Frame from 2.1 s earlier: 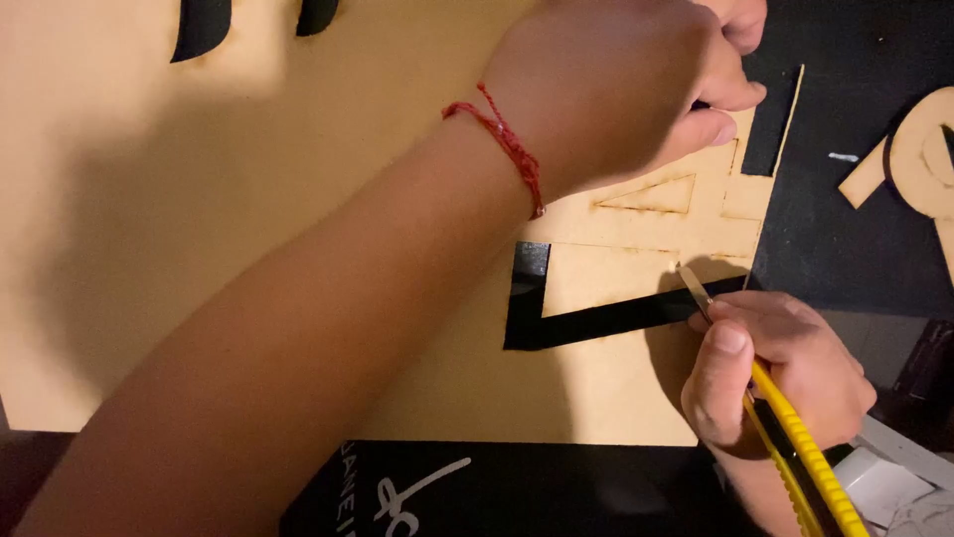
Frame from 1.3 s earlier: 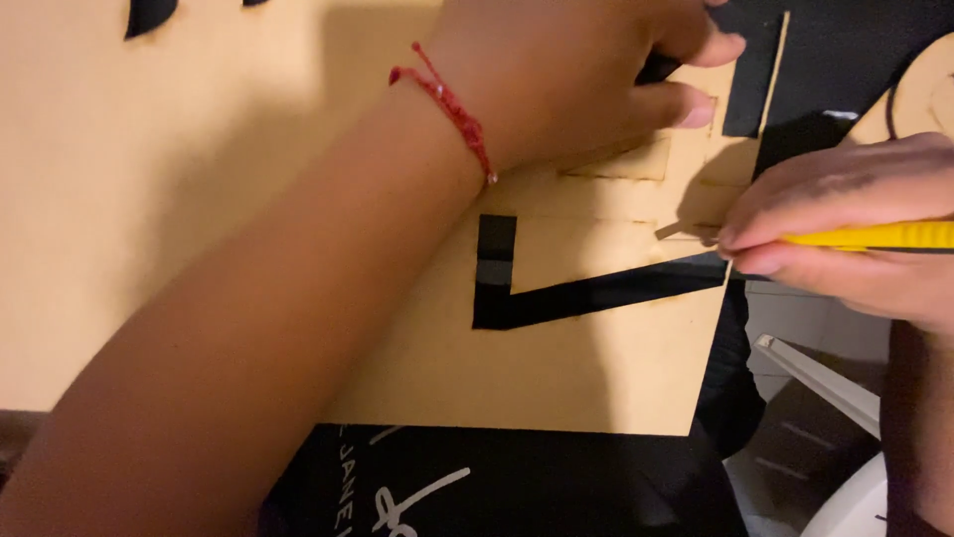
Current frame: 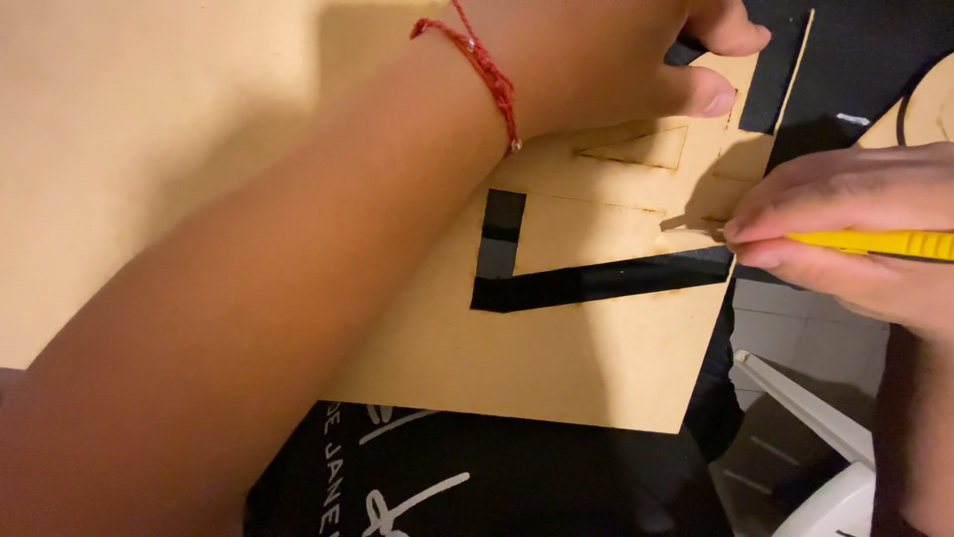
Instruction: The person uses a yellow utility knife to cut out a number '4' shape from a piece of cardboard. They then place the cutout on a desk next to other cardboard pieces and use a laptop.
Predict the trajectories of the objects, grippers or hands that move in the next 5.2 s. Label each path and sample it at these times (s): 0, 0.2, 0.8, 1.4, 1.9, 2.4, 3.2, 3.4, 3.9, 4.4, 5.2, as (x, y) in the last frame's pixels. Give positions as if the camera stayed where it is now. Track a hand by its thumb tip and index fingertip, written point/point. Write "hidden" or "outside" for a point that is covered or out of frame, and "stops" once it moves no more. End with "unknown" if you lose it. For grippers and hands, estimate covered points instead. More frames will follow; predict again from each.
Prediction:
yellow utility knife: (853, 242) (864, 250) (875, 248) (892, 248) (909, 248) (932, 245) (830, 386) (824, 388) (827, 394) (818, 391) (791, 409)
left hand: (724, 95)/(737, 52) (721, 102)/(738, 47) (721, 100)/(739, 51) (726, 100)/(748, 40) (726, 98)/(744, 45) (723, 101)/(730, 54) (696, 102)/(725, 50) (697, 105)/(720, 60) (697, 106)/(718, 65) (700, 103)/(690, 86) (705, 100)/(721, 52)
right hand: (741, 256)/(729, 229) (744, 265)/(731, 245) (760, 266)/(744, 244) (785, 263)/(764, 243) (797, 272)/(765, 249) (835, 254)/(810, 232) (768, 251)/(766, 273) (761, 258)/(764, 278) (765, 265)/(767, 283) (757, 261)/(763, 270) (740, 281)/(728, 296)

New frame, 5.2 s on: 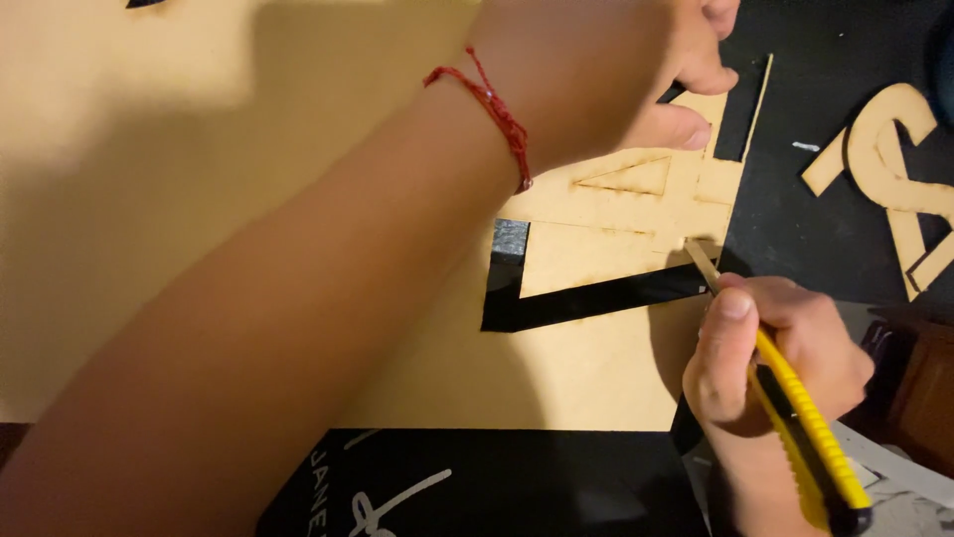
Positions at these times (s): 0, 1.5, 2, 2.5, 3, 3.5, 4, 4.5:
yellow utility knife: (793, 400) (737, 205) (723, 214) (730, 221) (779, 242) (835, 237) (849, 237) (908, 202)
large cardboard sheet: (313, 176) (311, 159) (307, 167) (300, 177) (279, 181) (293, 184) (289, 180) (289, 193)
left hand: (697, 127)/(707, 82) (707, 16)/(736, 37) (695, 27)/(721, 55) (686, 29)/(716, 60) (693, 35)/(715, 62) (707, 27)/(699, 66) (696, 31)/(705, 65) (701, 24)/(710, 62)
right hand: (743, 289)/(726, 301) (590, 225)/(599, 219) (596, 239)/(599, 216) (612, 242)/(612, 220) (654, 260)/(650, 239) (714, 252)/(717, 238) (728, 255)/(730, 245) (812, 214)/(812, 188)

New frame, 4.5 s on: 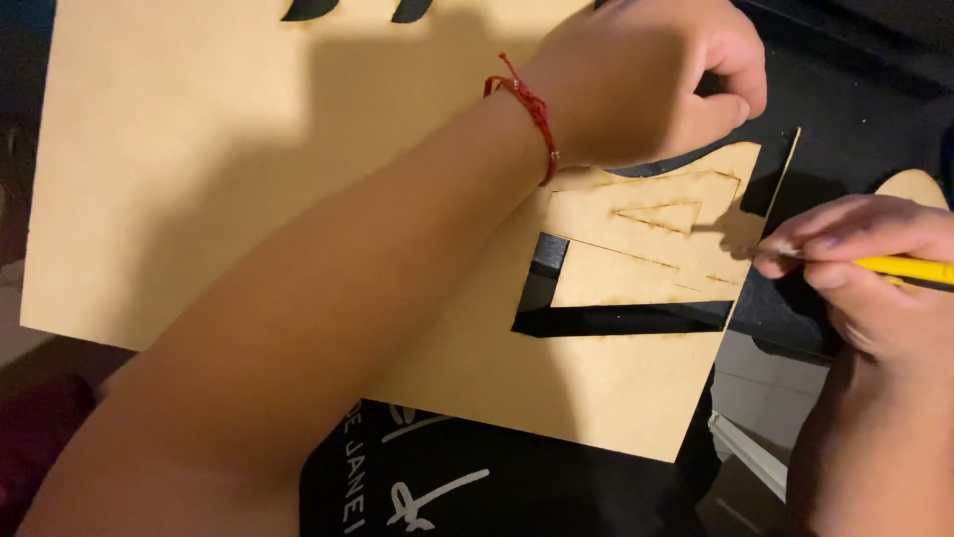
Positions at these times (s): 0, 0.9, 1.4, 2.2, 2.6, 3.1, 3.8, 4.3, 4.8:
yellow utility knife: (894, 268) (794, 232) (794, 227) (826, 327) (772, 321) (878, 331) (756, 381) (936, 473) (783, 344)
large cardboard sheet: (365, 186) (354, 183) (369, 209) (382, 213) (370, 222) (378, 217) (372, 197) (384, 181) (401, 219)
left hand: (723, 98)/(729, 128) (737, 92)/(739, 117) (549, 96)/(565, 83) (427, 393)/(455, 422) (444, 387)/(471, 407) (438, 397)/(463, 429) (419, 383)/(443, 375) (413, 361)/(434, 377) (394, 388)/(394, 338)
right hand: (811, 270)/(812, 247) (679, 232)/(687, 215) (704, 230)/(705, 223) (777, 248)/(762, 244) (737, 241)/(725, 243) (796, 253)/(762, 249) (747, 317)/(745, 304) (863, 409)/(830, 374) (710, 353)/(735, 367)

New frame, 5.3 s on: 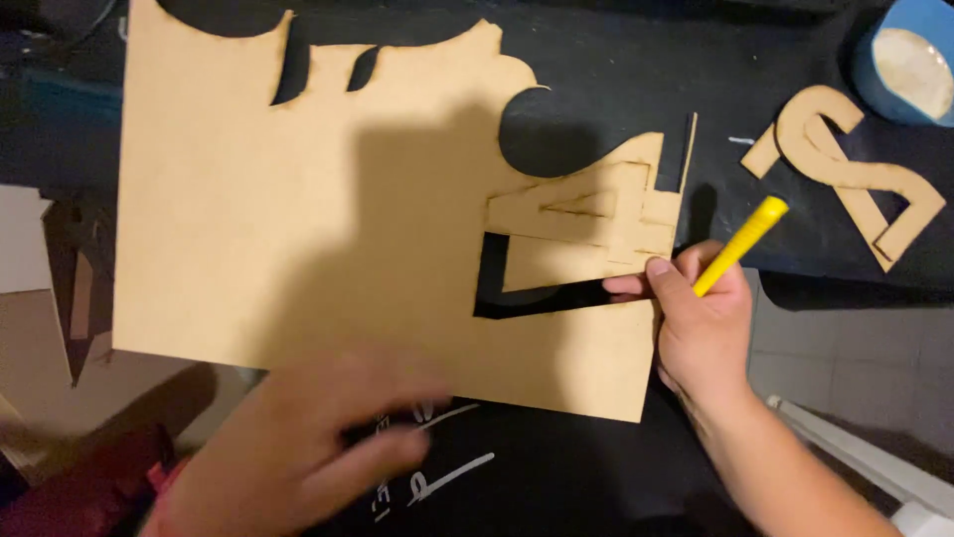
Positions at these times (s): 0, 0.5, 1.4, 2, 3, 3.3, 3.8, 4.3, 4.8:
yellow utility knife: (733, 251) (781, 217) (795, 205) (799, 209) (734, 221) (747, 215) (764, 239) (725, 209) (682, 177)
large cardboard sheet: (380, 224) (382, 219) (368, 211) (375, 206) (359, 212) (362, 223) (401, 232) (372, 256) outside
cardboard number 4 cutout: (596, 218) (629, 214) (636, 209) (642, 229) (630, 217) (628, 211) (651, 189) (731, 196) (679, 66)
left hand: (423, 438)/(454, 391) (593, 203)/(596, 148) (624, 138)/(574, 167) (696, 157)/(627, 168) (687, 118)/(638, 156) (540, 200)/(546, 134) (323, 368)/(374, 363) (291, 360)/(312, 313) outside/(2, 412)
right hand: (654, 261)/(685, 284) (684, 224)/(719, 248) (697, 223)/(714, 205) (708, 227)/(715, 185) (667, 238)/(691, 216) (699, 225)/(707, 215) (743, 202)/(722, 206) (773, 189)/(769, 183) (754, 102)/(729, 106)

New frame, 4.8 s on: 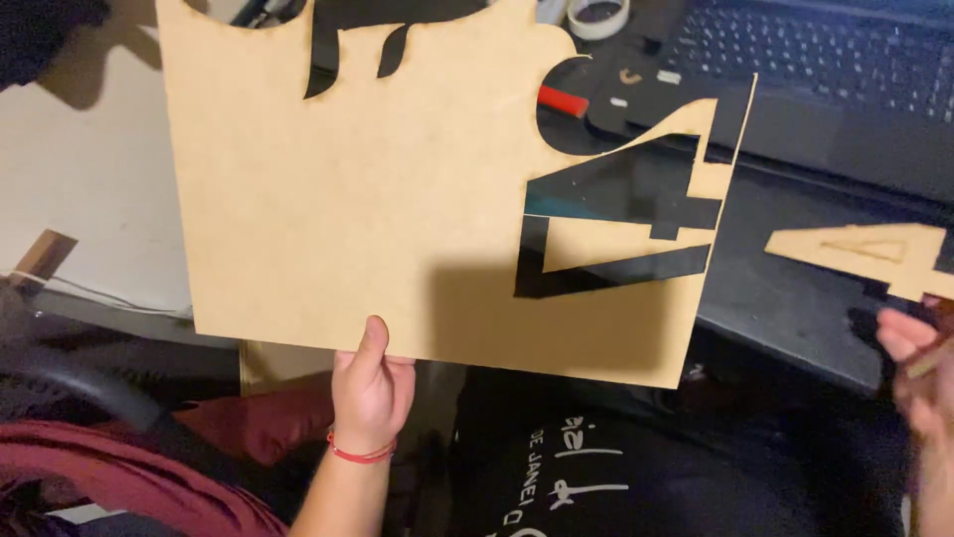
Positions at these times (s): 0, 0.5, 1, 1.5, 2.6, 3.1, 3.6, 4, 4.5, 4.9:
yellow utility knife: (874, 329) (832, 287) (836, 295) stops
large cardboard sheet: (410, 201) (400, 194) (453, 193) (418, 179) (429, 198) (296, 219) (165, 21) outside (782, 221) (816, 241)
cardboard number 4 cutout: (876, 255) (854, 253) (858, 263) stops
wedge-shaped cardboard scrap: hidden hidden hidden (712, 257) hidden hidden (726, 357) (763, 277) (944, 277) (882, 313)
left hand: (375, 319)/(406, 305) (361, 319)/(370, 279) (407, 331)/(400, 276) (385, 310)/(400, 296) (381, 276)/(391, 246) (322, 343)/(268, 278) (405, 306)/(295, 228) (755, 309)/(702, 121) (553, 366)/(549, 388) (593, 400)/(592, 374)
right hand: outside/(929, 300) (846, 313)/(882, 263) (615, 284)/(647, 242) (734, 258)/(738, 315) unknown

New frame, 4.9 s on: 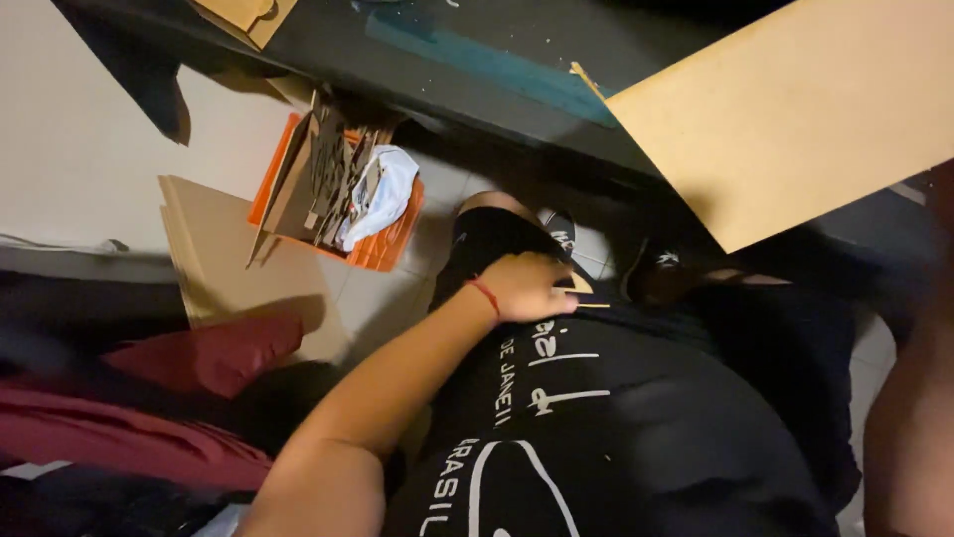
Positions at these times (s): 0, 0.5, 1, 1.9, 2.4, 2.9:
large cardboard sheet: (820, 97) outside outside outside outside outside
wedge-shaped cardboard scrap: (919, 153) (829, 215) (661, 137) outside outside (636, 35)
thin angular cardboard scrap: (581, 288) (528, 292) (444, 298) (281, 120) outside outside
left hand: (573, 296)/(571, 271) (542, 276)/(544, 273) (460, 277)/(453, 262) (210, 15)/(246, 6) outside outside
right hand: outside (794, 115)/(775, 137) (601, 64)/(573, 74) outside outside outside/(524, 27)

